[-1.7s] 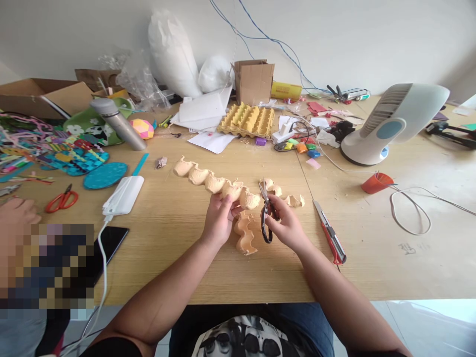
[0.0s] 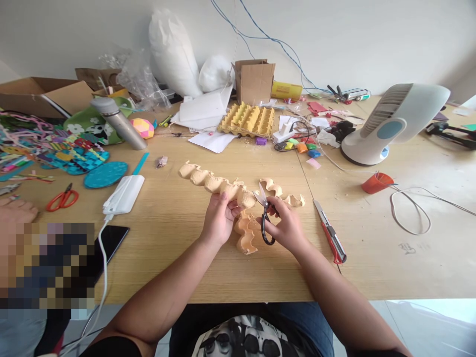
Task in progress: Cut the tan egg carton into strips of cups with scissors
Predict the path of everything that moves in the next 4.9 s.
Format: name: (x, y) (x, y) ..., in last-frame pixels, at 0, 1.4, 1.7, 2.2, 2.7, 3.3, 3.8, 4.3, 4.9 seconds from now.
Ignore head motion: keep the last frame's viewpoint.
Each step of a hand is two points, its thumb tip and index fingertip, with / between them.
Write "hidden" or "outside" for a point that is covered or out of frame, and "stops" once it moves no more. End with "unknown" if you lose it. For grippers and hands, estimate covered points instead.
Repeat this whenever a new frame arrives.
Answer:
long tan egg carton strip: (216, 183) (218, 185) (218, 184) (218, 182) (211, 176) (213, 176) (212, 176) (212, 175) (209, 177)

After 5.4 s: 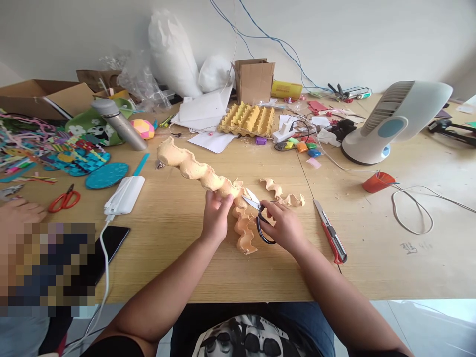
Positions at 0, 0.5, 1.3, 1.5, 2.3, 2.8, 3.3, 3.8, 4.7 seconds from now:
long tan egg carton strip: (208, 178) (208, 178) (207, 179) (208, 179) (226, 182) (246, 190) (221, 180) (206, 177) (210, 178)
black-handled scissors: (260, 211) (262, 211) (264, 210) (267, 210) (265, 202) (265, 211) (265, 211) (259, 212) (264, 212)
right hand: (259, 218)/(258, 207) (258, 218)/(261, 209) (262, 214)/(264, 211) (260, 213)/(264, 207) (265, 212)/(267, 199) (263, 223)/(257, 202) (259, 217)/(261, 206) (260, 219)/(259, 209) (260, 216)/(266, 213)

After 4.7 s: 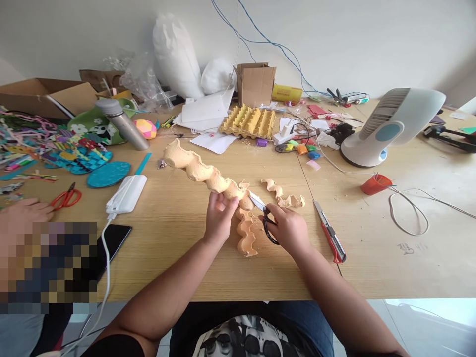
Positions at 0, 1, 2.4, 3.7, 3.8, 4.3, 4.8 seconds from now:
long tan egg carton strip: (213, 178) (212, 186) (228, 182) (235, 184) stops
left hand: (237, 197)/(229, 184) (244, 203)/(232, 184) (237, 196)/(239, 187) (239, 196)/(244, 188) stops

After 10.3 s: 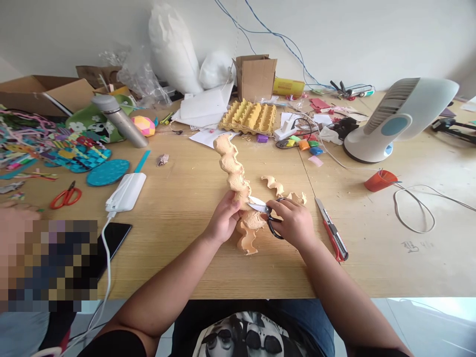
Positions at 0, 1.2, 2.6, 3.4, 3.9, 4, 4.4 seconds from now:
long tan egg carton strip: (236, 181) (232, 181) (229, 188) (229, 191) stops
black-handled scissors: (269, 212) (272, 208) (267, 206) (269, 203) (274, 201) (275, 201) (271, 204)
left hand: (241, 199)/(247, 189) (236, 193)/(241, 184) (227, 189)/(233, 184) (234, 192)/(239, 188) (233, 193)/(237, 186) (232, 192)/(235, 184) (236, 194)/(238, 183)
right hand: (263, 213)/(265, 206) (264, 211)/(269, 207) (262, 212)/(266, 203) (270, 206)/(269, 198) (271, 203)/(272, 199) (269, 204)/(272, 198) (264, 206)/(269, 201)

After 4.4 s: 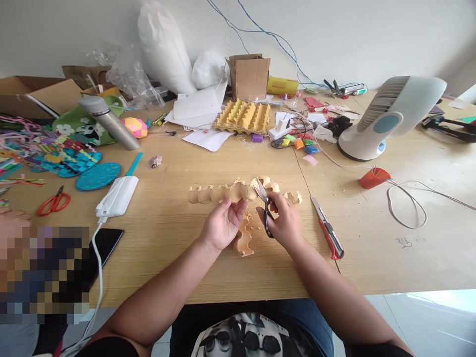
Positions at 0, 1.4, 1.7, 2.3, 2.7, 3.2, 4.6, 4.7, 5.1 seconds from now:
long tan egg carton strip: (222, 193) (225, 188) (234, 195) (244, 195) (242, 207) (233, 195) stops
black-handled scissors: (266, 204) (271, 203) (279, 207) (295, 196) (291, 199) (269, 201) (270, 205) stops
left hand: (231, 195)/(233, 184) (223, 190)/(231, 188) (235, 192)/(242, 193) (248, 211)/(244, 195) (254, 216)/(251, 191) (240, 202)/(237, 183) (240, 204)/(235, 187) (240, 204)/(236, 186) (243, 205)/(239, 188)
right hand: (259, 206)/(264, 201) (259, 205)/(265, 195) (260, 211)/(268, 200) (280, 198)/(285, 189) (274, 202)/(277, 193) (266, 205)/(269, 190) (267, 211)/(266, 196) stops

